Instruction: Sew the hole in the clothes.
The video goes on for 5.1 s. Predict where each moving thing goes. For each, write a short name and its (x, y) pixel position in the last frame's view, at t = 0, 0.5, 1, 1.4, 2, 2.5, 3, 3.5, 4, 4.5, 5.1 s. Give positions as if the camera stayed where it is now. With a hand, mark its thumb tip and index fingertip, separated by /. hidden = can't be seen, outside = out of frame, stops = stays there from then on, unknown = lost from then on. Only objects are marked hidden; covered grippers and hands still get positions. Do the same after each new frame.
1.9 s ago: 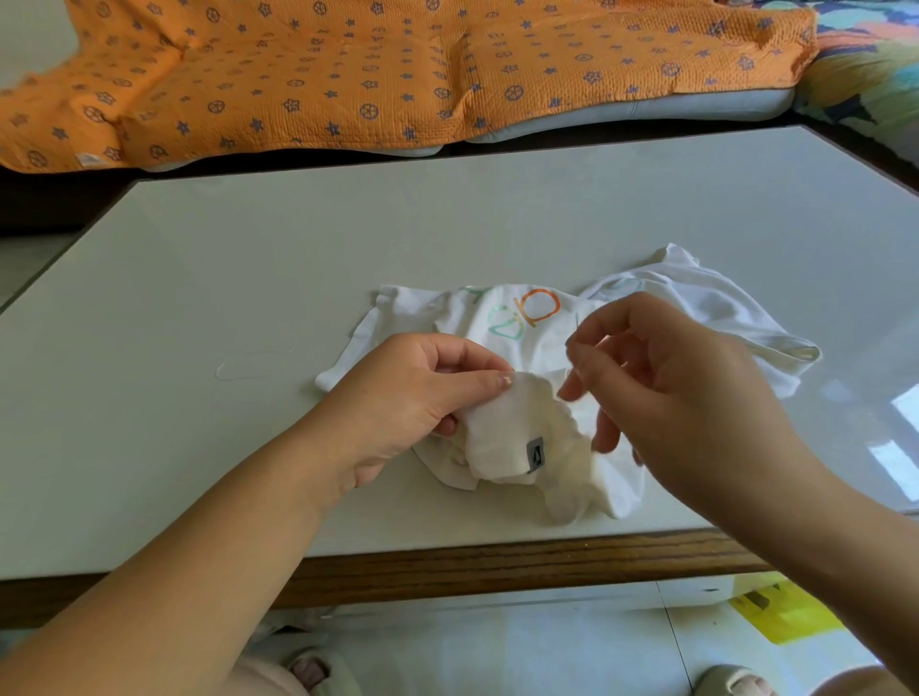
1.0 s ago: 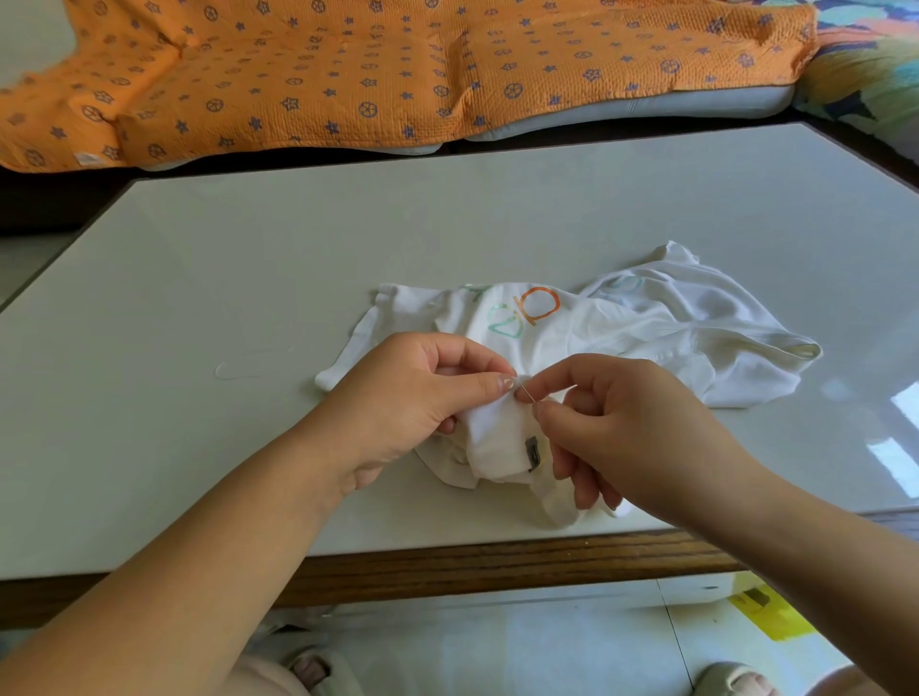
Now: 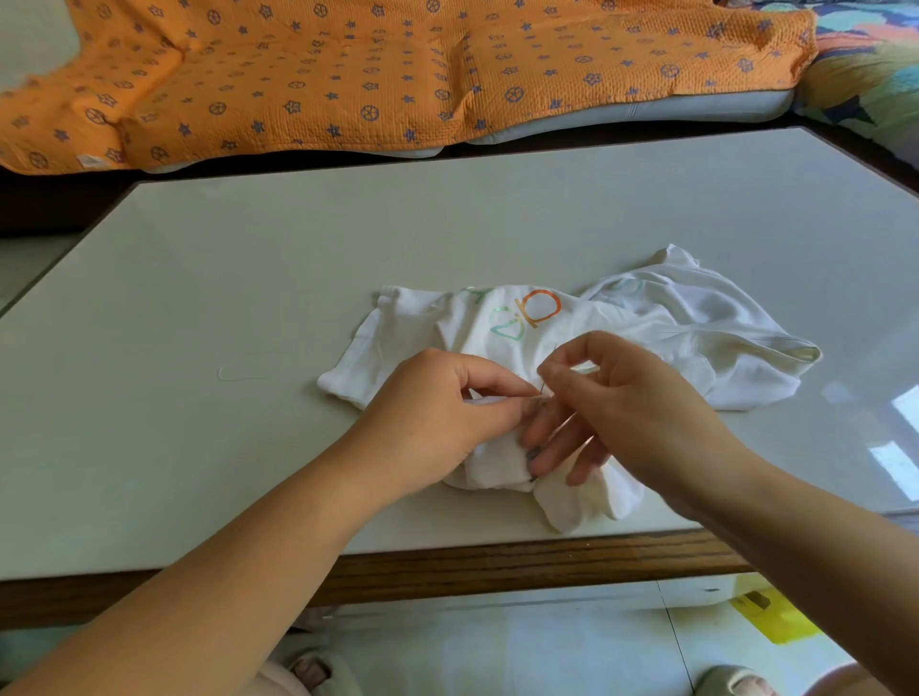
white child's T-shirt: (553, 337) (567, 365) (568, 363) (567, 364) (563, 335) (550, 341) (551, 343) (570, 362) (570, 364) (544, 339) (555, 341)
sewing needle with white thread: (543, 383) (634, 270) (657, 254) (614, 279) (529, 383) (526, 381) (526, 409) (647, 262) (685, 251) (528, 376) (547, 370)
left hand: (537, 402)/(549, 395) (531, 405)/(546, 400) (526, 411)/(539, 406) (537, 421)/(538, 413) (527, 377)/(521, 385) (517, 365)/(511, 378) (498, 354)/(499, 364) (525, 403)/(527, 393) (518, 421)/(527, 379) (529, 399)/(522, 372) (522, 371)/(511, 352)
right hand: (548, 362)/(542, 376) (635, 271)/(636, 272) (651, 261)/(640, 270) (619, 276)/(616, 288) (532, 385)/(539, 394) (540, 389)/(544, 401) (531, 408)/(543, 420) (651, 268)/(655, 273) (668, 263)/(673, 267) (544, 373)/(545, 378) (518, 401)/(526, 409)

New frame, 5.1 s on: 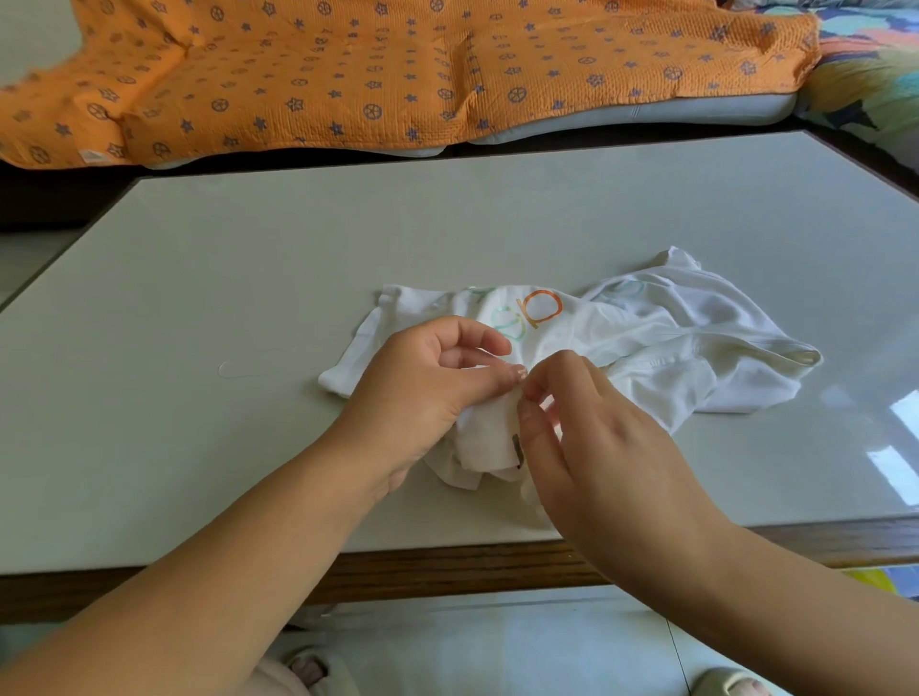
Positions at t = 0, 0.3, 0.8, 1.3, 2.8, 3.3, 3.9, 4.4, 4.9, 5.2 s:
white child's T-shirt: (557, 342) (545, 347) (556, 354) (553, 357) (554, 345) (555, 346) (555, 349) (553, 341) (551, 334) (539, 351)
sewing needle with white thread: (549, 370) (560, 367) (575, 363) (556, 386) (543, 393) (538, 400) (530, 407) (525, 385) (521, 360) (550, 352)
left hand: (524, 370)/(513, 352) (517, 378)/(517, 355) (498, 383)/(501, 373) (515, 387)/(519, 377) (509, 391)/(515, 384) (514, 392)/(518, 385) (522, 407)/(527, 398) (545, 400)/(539, 400) (530, 386)/(528, 387) (533, 385)/(527, 386)
right hand: (520, 400)/(528, 409) (564, 365)/(564, 381) (583, 374)/(584, 383) (563, 397)/(571, 409) (557, 396)/(525, 398) (554, 400)/(526, 406) (539, 412)/(535, 423) (542, 391)/(536, 400) (534, 384)/(529, 382) (563, 348)/(563, 362)

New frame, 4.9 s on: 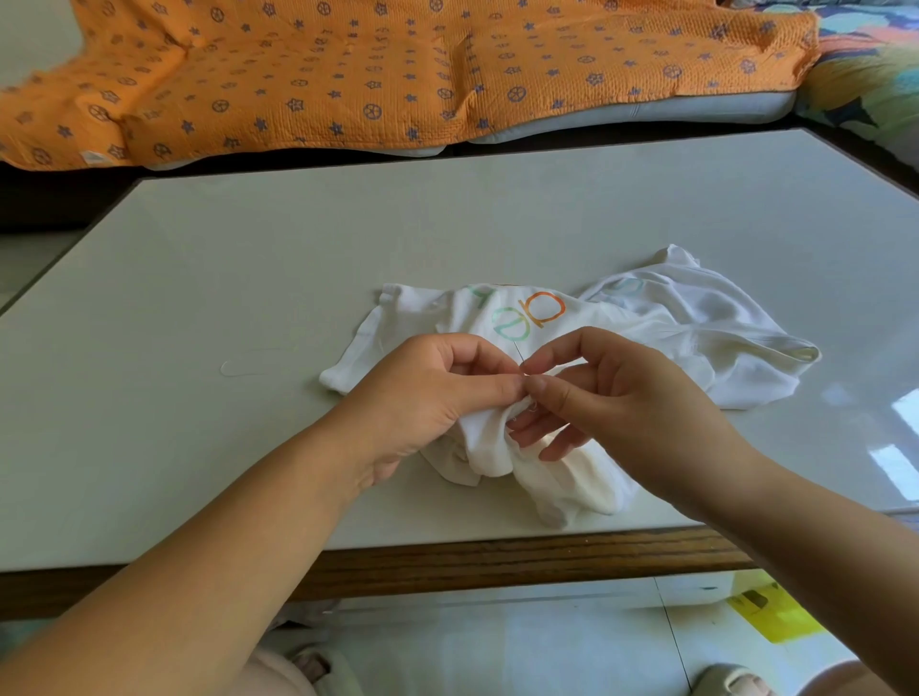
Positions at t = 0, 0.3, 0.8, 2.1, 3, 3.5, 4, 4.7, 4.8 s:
white child's T-shirt: (550, 330) (537, 347) (568, 364) (556, 337) (584, 356) (552, 350) (558, 354) stops
sewing needle with white thread: (520, 356) (549, 349) (682, 271) hidden hidden (575, 347) (554, 394) stops
left hand: (529, 382)/(527, 383) (531, 381)/(525, 382) (517, 374)/(502, 377) (504, 353)/(491, 356) (562, 356)/(566, 358) (527, 379)/(532, 380) stops
right hand: (533, 380)/(528, 378) (561, 344)/(562, 358) (662, 283)/(638, 285) (541, 391)/(542, 405) (619, 349)/(623, 358) (573, 373)/(566, 376) (570, 408)/(553, 408) stops

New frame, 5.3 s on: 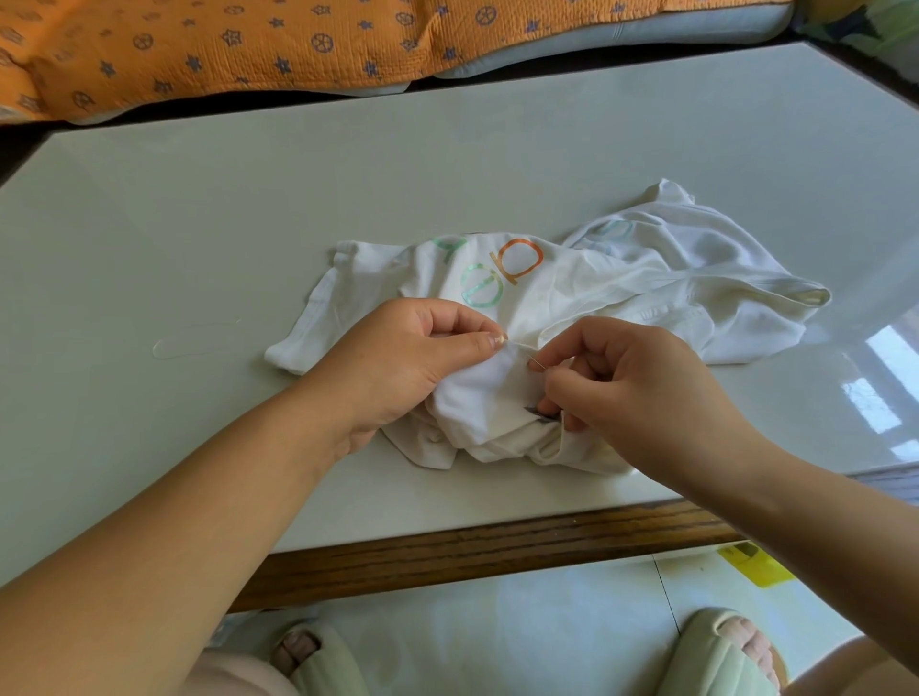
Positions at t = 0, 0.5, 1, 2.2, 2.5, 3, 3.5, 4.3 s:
white child's T-shirt: (543, 316) (543, 315) (544, 312) (561, 326) (561, 327) (560, 324) (559, 325) (513, 338)
sewing needle with white thread: (536, 366) (533, 365) (526, 349) (639, 172) (669, 137) (663, 144) (612, 181) (513, 311)
left hand: (500, 341)/(508, 344) (507, 346)/(515, 347) (525, 352)/(530, 341) (524, 366)/(540, 358) (530, 369)/(539, 363) (527, 365)/(535, 363) (514, 363)/(526, 361) (494, 362)/(502, 344)
right hand: (553, 380)/(536, 377) (550, 376)/(533, 377) (532, 350)/(532, 360) (641, 179)/(632, 181) (676, 145)/(669, 147) (669, 152)/(660, 153) (629, 180)/(618, 185) (531, 326)/(514, 335)

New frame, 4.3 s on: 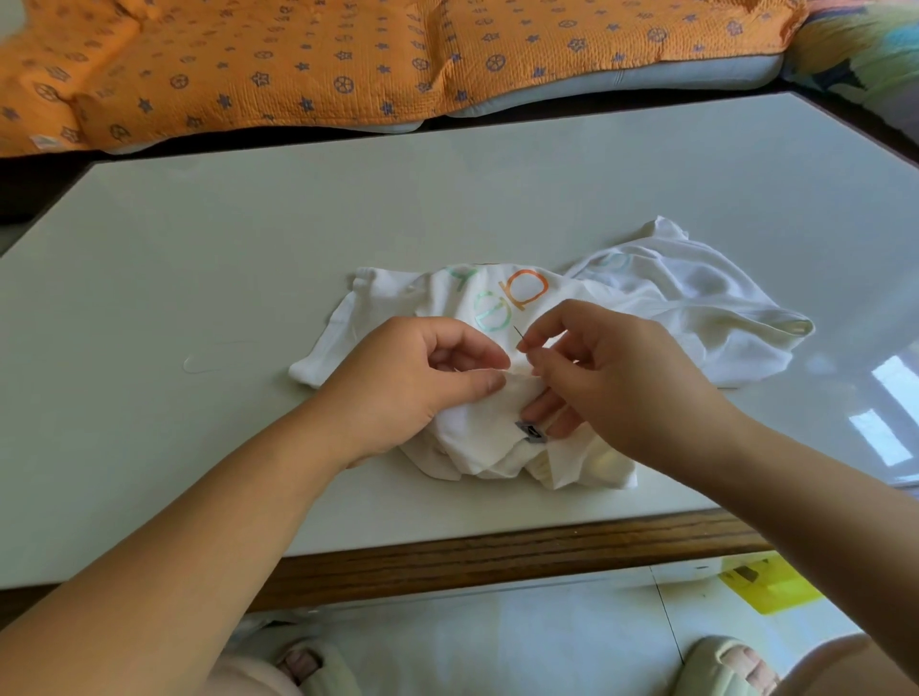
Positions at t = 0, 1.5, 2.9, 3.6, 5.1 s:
white child's T-shirt: (520, 359) (544, 338) (536, 333) (541, 313) (520, 331)
sewing needle with white thread: (520, 334) (527, 385) (522, 372) (503, 355) (570, 278)
left hand: (502, 380)/(510, 364) (492, 378)/(501, 378) (512, 378)/(517, 378) (528, 384)/(523, 381) (502, 381)/(502, 377)
right hand: (536, 348)/(520, 356) (546, 387)/(519, 391) (530, 380)/(522, 387) (515, 366)/(516, 371) (558, 292)/(560, 298)

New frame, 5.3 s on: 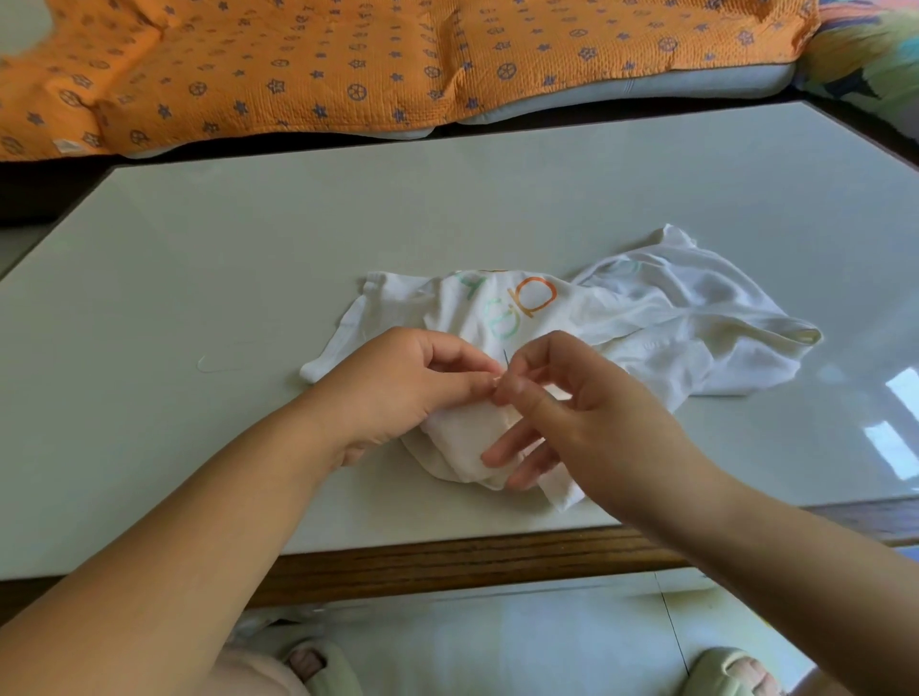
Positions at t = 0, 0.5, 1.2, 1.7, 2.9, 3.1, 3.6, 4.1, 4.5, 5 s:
white child's T-shirt: (549, 323) (540, 354) (563, 351) (564, 353) (553, 336) (552, 335) (549, 325) (562, 351) stops
sewing needle with white thread: (507, 360) (562, 336) (609, 315) (602, 305) (536, 374) (531, 362) (530, 362) (618, 261) (609, 251) (592, 285)
left hand: (500, 384)/(509, 377) (494, 404)/(513, 368) (502, 372)/(514, 365) (517, 358)/(521, 364) (522, 371)/(530, 372) (529, 372)/(535, 368) (531, 383)/(550, 374) (530, 383)/(543, 378) (530, 383)/(539, 385) (523, 383)/(536, 381)
right hand: (508, 375)/(514, 390) (569, 358)/(566, 368) (613, 333)/(607, 343) (607, 317)/(611, 328) (546, 381)/(536, 386) (545, 372)/(544, 384) (534, 354)/(531, 364) (622, 255)/(616, 253) (616, 248)/(613, 253) (609, 284)/(602, 292)

